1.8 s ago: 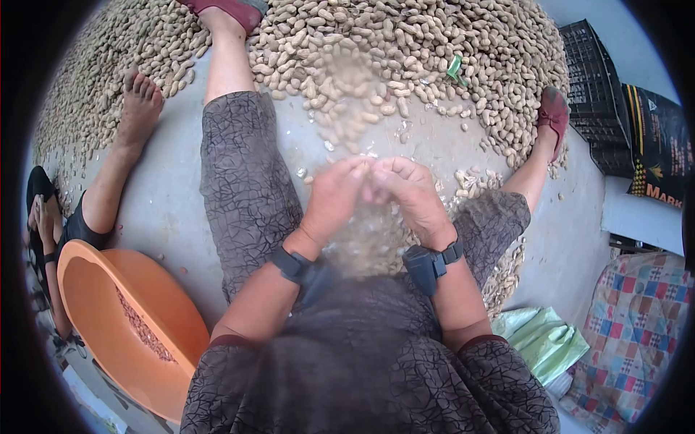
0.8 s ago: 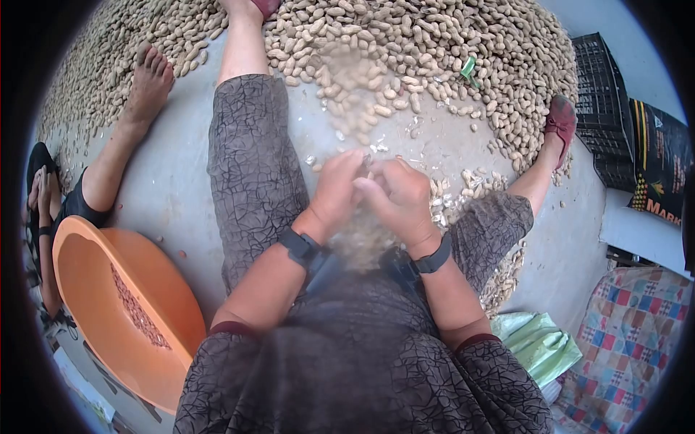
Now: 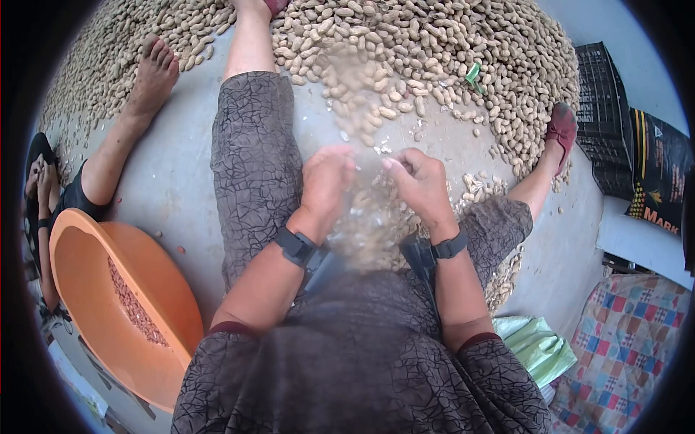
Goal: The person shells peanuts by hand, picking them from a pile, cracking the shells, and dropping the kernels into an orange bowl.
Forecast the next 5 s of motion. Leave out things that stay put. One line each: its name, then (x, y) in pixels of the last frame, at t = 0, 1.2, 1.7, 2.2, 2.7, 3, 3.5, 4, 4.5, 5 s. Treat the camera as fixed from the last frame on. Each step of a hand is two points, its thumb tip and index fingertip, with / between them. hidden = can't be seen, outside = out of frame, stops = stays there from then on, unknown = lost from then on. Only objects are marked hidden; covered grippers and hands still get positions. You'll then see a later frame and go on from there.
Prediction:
peanut pod: hidden (384, 164) (383, 170) (390, 172) (393, 173) (392, 174) (383, 166) (382, 167) (364, 165) (363, 174)
left hand: (343, 156)/(352, 148) (380, 166)/(390, 165) (390, 175)/(396, 160) (387, 173)/(400, 168) (390, 186)/(404, 171) (389, 186)/(402, 175) (376, 164)/(393, 162) (376, 170)/(387, 167) (351, 159)/(365, 162) (352, 149)/(369, 162)
right hand: (388, 164)/(392, 166) (389, 168)/(382, 175) (384, 177)/(371, 166) (387, 175)/(371, 163) (386, 175)/(374, 169) (383, 174)/(374, 169) (393, 166)/(372, 165) (385, 168)/(380, 174) (367, 172)/(363, 174) (361, 188)/(374, 185)

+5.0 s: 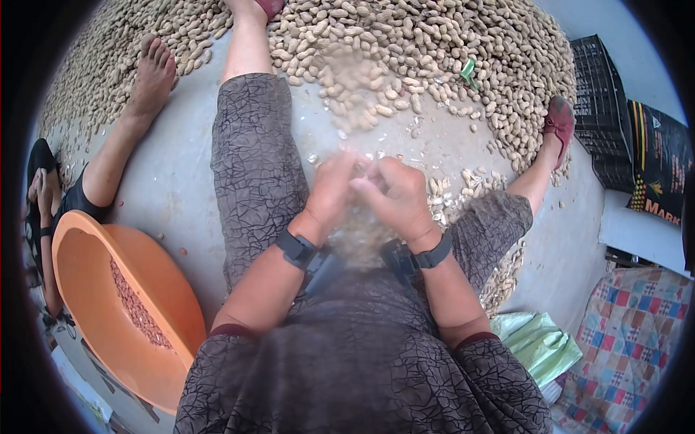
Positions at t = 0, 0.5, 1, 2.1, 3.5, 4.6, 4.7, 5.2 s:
peanut pod: (361, 170) (376, 168) hidden hidden hidden hidden hidden hidden
peanut pod: hidden hidden hidden (381, 179) (387, 211) (389, 199) (388, 199) (384, 196)
left hand: (348, 146)/(366, 159) (358, 157)/(371, 155) (349, 129)/(341, 120) (376, 189)/(383, 191) (387, 227)/(396, 204) (378, 206)/(385, 192) (383, 208)/(390, 194) (364, 198)/(378, 189)
right hand: (358, 184)/(371, 181) (374, 180)/(390, 176) (387, 184)/(399, 184) (402, 189)/(385, 187) (384, 223)/(366, 219) (384, 214)/(375, 213) (384, 206)/(376, 210) (379, 205)/(375, 211)

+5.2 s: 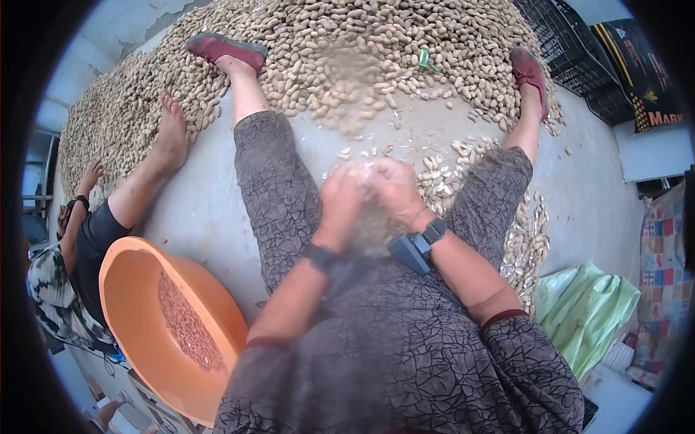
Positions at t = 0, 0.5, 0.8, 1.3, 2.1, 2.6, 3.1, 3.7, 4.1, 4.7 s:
peanut pod: (368, 166) (367, 168) (359, 172) (353, 175) (360, 174) (365, 172) (372, 154) hidden hidden hidden
peanut pod: hidden hidden hidden hidden hidden hidden hidden hidden (350, 124) (357, 146)
left hand: (354, 174)/(365, 165) (353, 167)/(364, 166) (347, 165)/(357, 167) (344, 169)/(354, 170) (359, 177)/(368, 182) (363, 178)/(374, 175) (366, 161)/(380, 162) (323, 144)/(331, 138) (326, 140)/(336, 137) (347, 144)/(355, 139)
right hand: (364, 172)/(363, 178) (364, 174)/(360, 179) (359, 175)/(356, 179) (364, 183)/(359, 175) (365, 180)/(360, 174) (371, 180)/(365, 169) (374, 161)/(371, 153) (363, 135)/(367, 134) (348, 130)/(355, 126) (359, 142)/(356, 145)

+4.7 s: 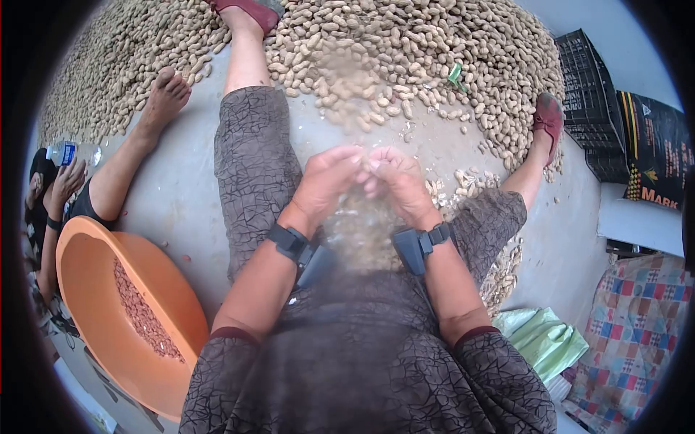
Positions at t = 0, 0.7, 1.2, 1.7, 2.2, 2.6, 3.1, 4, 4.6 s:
peanut pod: (368, 164) (366, 175) (380, 188) (376, 196) (377, 196) (382, 200) (379, 200) (372, 192) (369, 194)
left hand: (359, 159)/(367, 153) (371, 171)/(384, 174) (377, 187)/(386, 197) (375, 209)/(393, 193) (377, 221)/(394, 209) (380, 224)/(396, 195) (379, 219)/(389, 209) (370, 204)/(383, 192) (359, 197)/(378, 189)
right hand: (373, 160)/(367, 161) (370, 181)/(358, 175) (374, 195)/(362, 191) (381, 202)/(364, 199) (379, 199)/(369, 194) (378, 210)/(364, 202) (376, 205)/(367, 205) (376, 193)/(364, 198) (375, 197)/(367, 202)

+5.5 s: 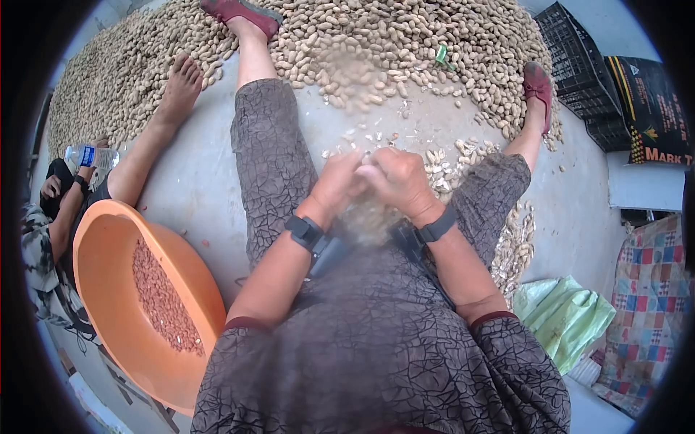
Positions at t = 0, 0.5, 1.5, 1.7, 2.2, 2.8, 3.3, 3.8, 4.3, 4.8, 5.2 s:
peanut pod: hidden hidden hidden hidden (362, 102) (351, 116) (352, 133) (362, 142) (366, 148) (369, 152) (358, 148)
handful of red peanut kernels: hidden hidden (301, 145) (317, 151) hidden hidden hidden hidden hidden hidden hidden
left hand: (360, 150)/(367, 160) (339, 134)/(345, 136) (296, 110)/(320, 122) (317, 114)/(337, 129) (316, 115)/(329, 122) (328, 112)/(343, 113) (347, 123)/(357, 129) (364, 146)/(376, 145) (358, 164)/(377, 160) (364, 162)/(379, 150) (358, 158)/(372, 147)
right hand: (365, 167)/(377, 166) (395, 154)/(403, 156) (371, 131)/(366, 133) (336, 136)/(335, 136) (363, 108)/(368, 105) (360, 112)/(351, 115) (365, 124)/(356, 129) (363, 143)/(349, 146) (364, 154)/(354, 154) (363, 157)/(354, 158) (359, 154)/(349, 161)

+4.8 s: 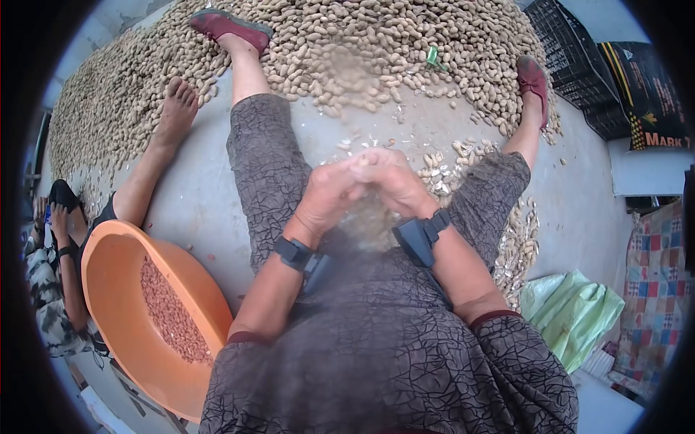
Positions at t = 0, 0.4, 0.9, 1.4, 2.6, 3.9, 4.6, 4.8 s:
left hand: (357, 172)/(373, 159) (352, 168)/(366, 156) (352, 162)/(365, 155) (355, 160)/(365, 152) (342, 154)/(348, 165) (358, 164)/(364, 164) (362, 173)/(362, 178) (358, 168)/(361, 175)
right hand: (355, 168)/(347, 169) (352, 165)/(343, 172) (362, 158)/(355, 167) (362, 153)/(355, 161) (353, 168)/(349, 170) (370, 167)/(370, 168) (372, 172)/(373, 179) (375, 169)/(374, 172)

